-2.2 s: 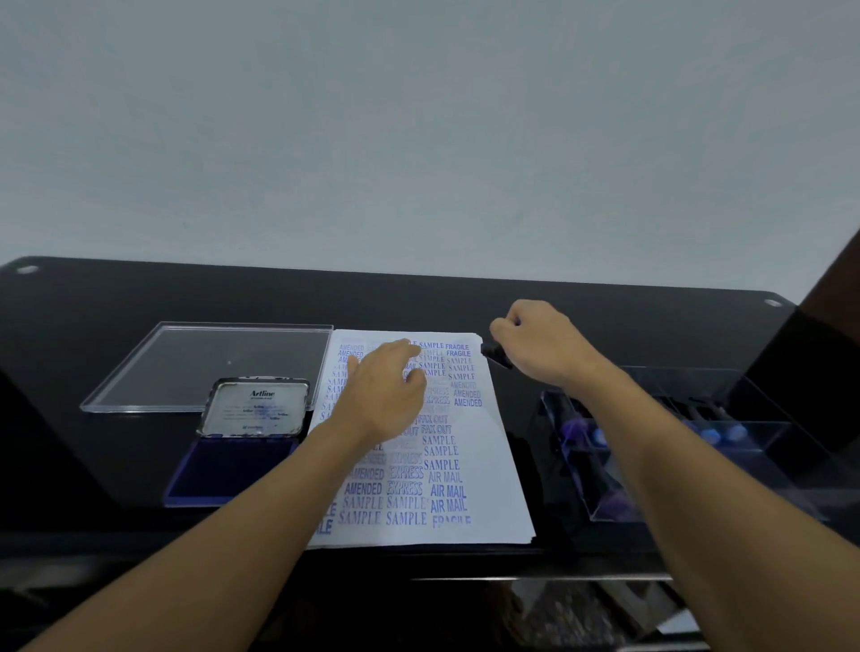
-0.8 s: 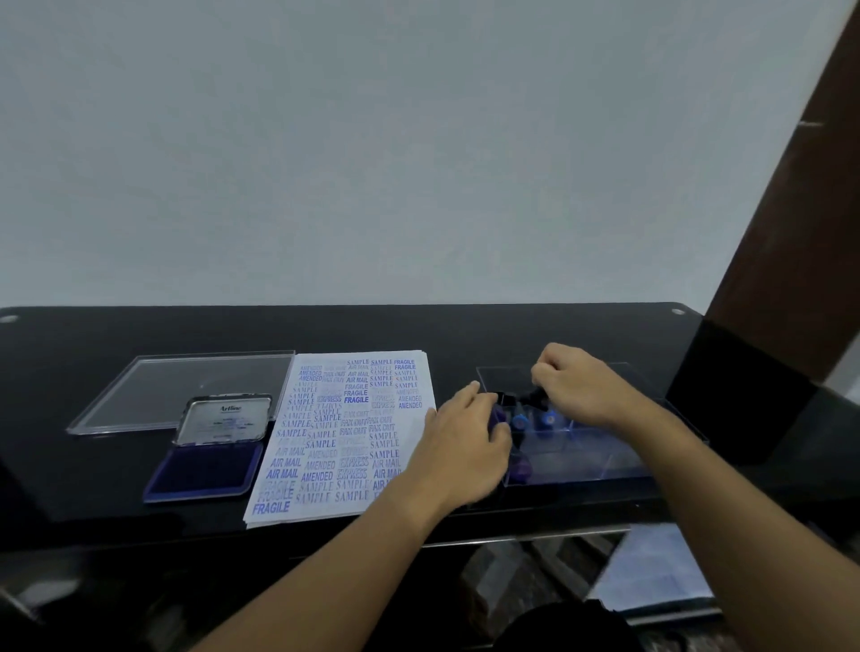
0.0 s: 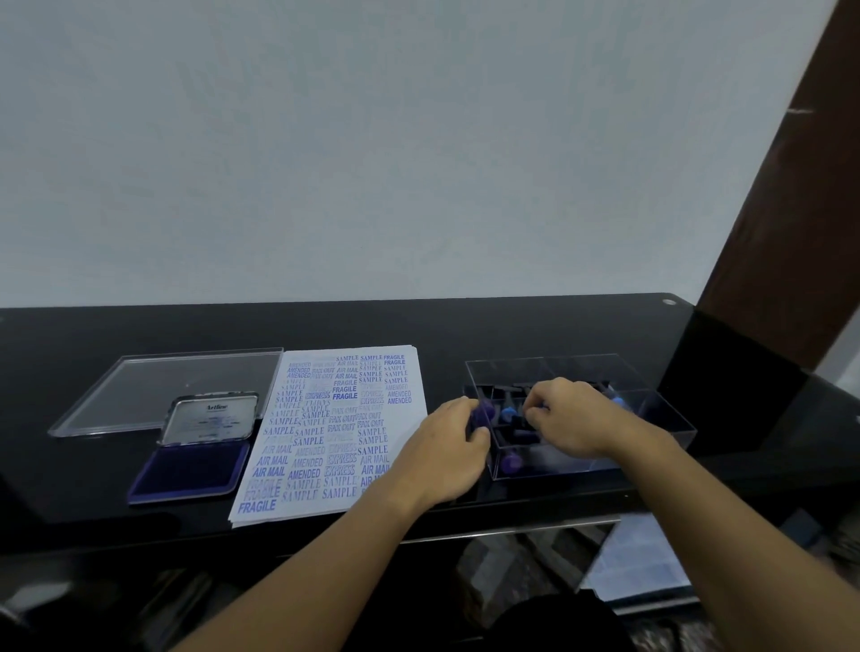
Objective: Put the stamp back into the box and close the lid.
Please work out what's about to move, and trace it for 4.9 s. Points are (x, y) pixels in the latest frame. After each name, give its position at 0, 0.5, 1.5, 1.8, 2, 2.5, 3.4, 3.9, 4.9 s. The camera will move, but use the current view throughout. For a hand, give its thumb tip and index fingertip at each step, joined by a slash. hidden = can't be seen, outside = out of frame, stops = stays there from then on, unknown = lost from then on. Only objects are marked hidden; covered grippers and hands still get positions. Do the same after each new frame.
rubber stamp with blue-tipped dark handle: (540, 432) (544, 460) stops
Artline ink pad: (202, 445) (202, 445) (202, 445) (202, 445) (202, 445) (184, 445) (178, 470) (173, 472) (272, 408)
left hand: (483, 425)/(486, 415) (475, 422)/(475, 405) (398, 393)/(402, 368) (237, 379)/(244, 357) (158, 395)/(166, 382) (152, 409)/(155, 409) (122, 453)/(135, 465) (126, 459)/(132, 476) (215, 396)/(237, 399)
right hand: (531, 409)/(524, 416) (529, 429)/(527, 432) (486, 383)/(474, 396) (348, 388)/(345, 399) (283, 397)/(284, 417) (242, 398)/(245, 398) (251, 433)/(246, 437) (230, 438)/(228, 453) (331, 391)/(321, 402)

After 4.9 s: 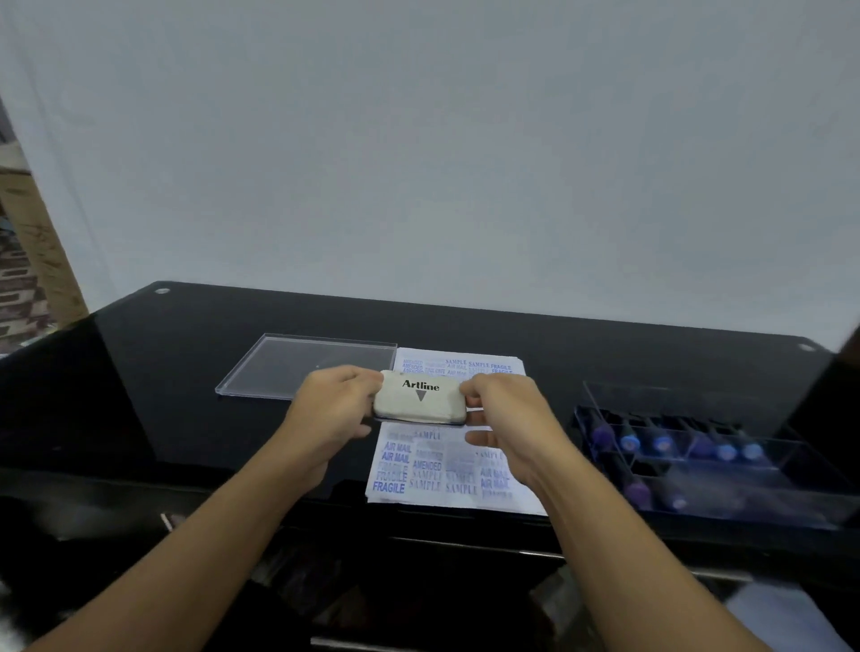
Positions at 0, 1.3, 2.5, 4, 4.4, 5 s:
Artline ink pad: (421, 398) (816, 470) (770, 491) hidden hidden (755, 487)
clear plastic lid: (309, 367) (309, 367) (309, 367) (323, 372) (320, 375) (393, 299)
left hand: (374, 380)/(391, 385) (789, 443)/(787, 449) (754, 445)/(757, 469) (256, 340)/(249, 358) (255, 347)/(247, 355) (300, 272)/(308, 286)
right hand: (471, 391)/(459, 399) (844, 445)/(836, 466) (783, 451)/(814, 483) (398, 360)/(393, 364) (386, 363)/(386, 364) (480, 313)/(473, 316)

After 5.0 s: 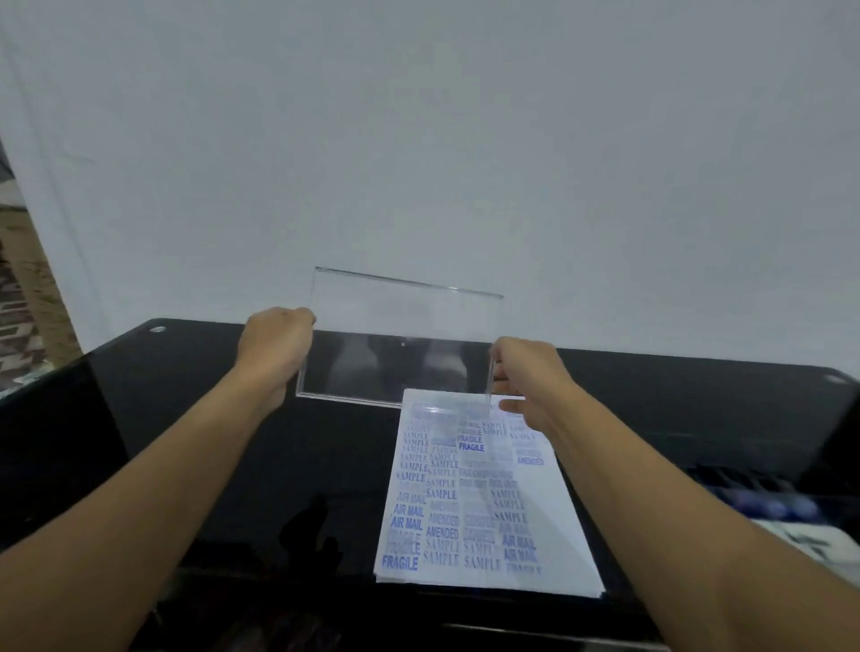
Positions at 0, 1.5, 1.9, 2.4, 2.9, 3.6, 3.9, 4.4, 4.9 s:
clear plastic lid: (400, 340) (796, 490) (788, 497) (793, 500) (782, 498) (682, 402) (645, 371) (612, 344) (606, 340)
clear plastic compartment box: (779, 508) (779, 508) (779, 508) (790, 538) (777, 533) (676, 429) (641, 394) (609, 364) (604, 360)
left hand: (301, 317)/(311, 332) (652, 473)/(653, 488) (650, 477)/(657, 500) (786, 560)/(681, 446) (734, 560)/(670, 460) (637, 448)/(606, 389) (605, 408)/(578, 361) (581, 375)/(560, 337) (575, 371)/(555, 334)
right hand: (497, 359)/(489, 361) outside outside outside outside (785, 430)/(768, 423) (733, 391)/(718, 385) (686, 360)/(671, 356) (678, 355)/(666, 352)

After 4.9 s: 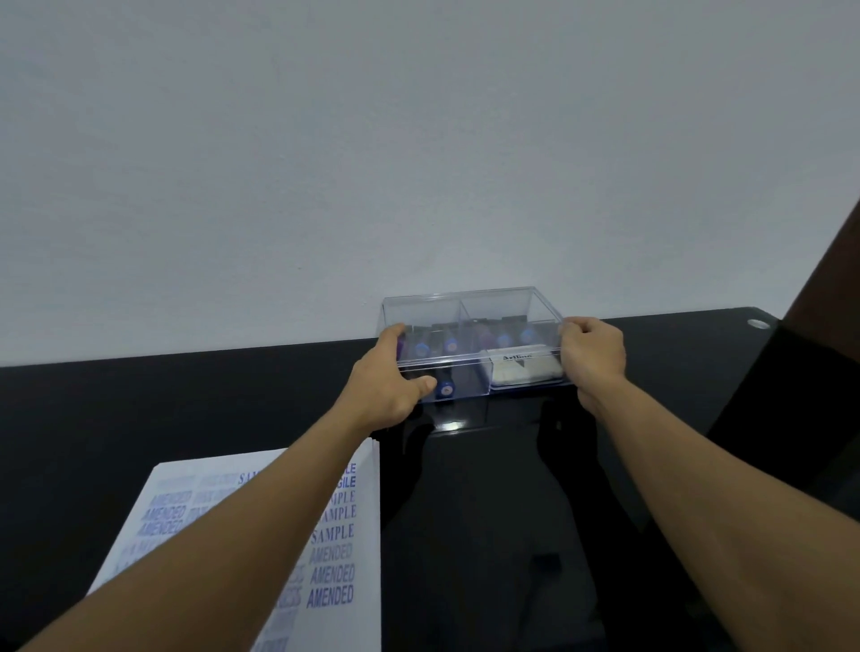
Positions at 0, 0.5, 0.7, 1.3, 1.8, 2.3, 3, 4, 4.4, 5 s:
stack of stamped white paper: (246, 585) (246, 585) (246, 585) (246, 585) (249, 624) (238, 635) (251, 550) (275, 436) (268, 436) (246, 442)
left hand: (431, 380)/(404, 325) (391, 376)/(353, 328) (343, 406)/(312, 354) outside outside outside outside (149, 549)/(157, 508) (152, 548)/(156, 508) (203, 572)/(213, 492)
right hand: (573, 330)/(559, 325) (594, 362)/(579, 365) (577, 408)/(567, 397) outside outside outside outside/(340, 633) (346, 533)/(374, 493) (351, 529)/(377, 493) (267, 557)/(311, 484)

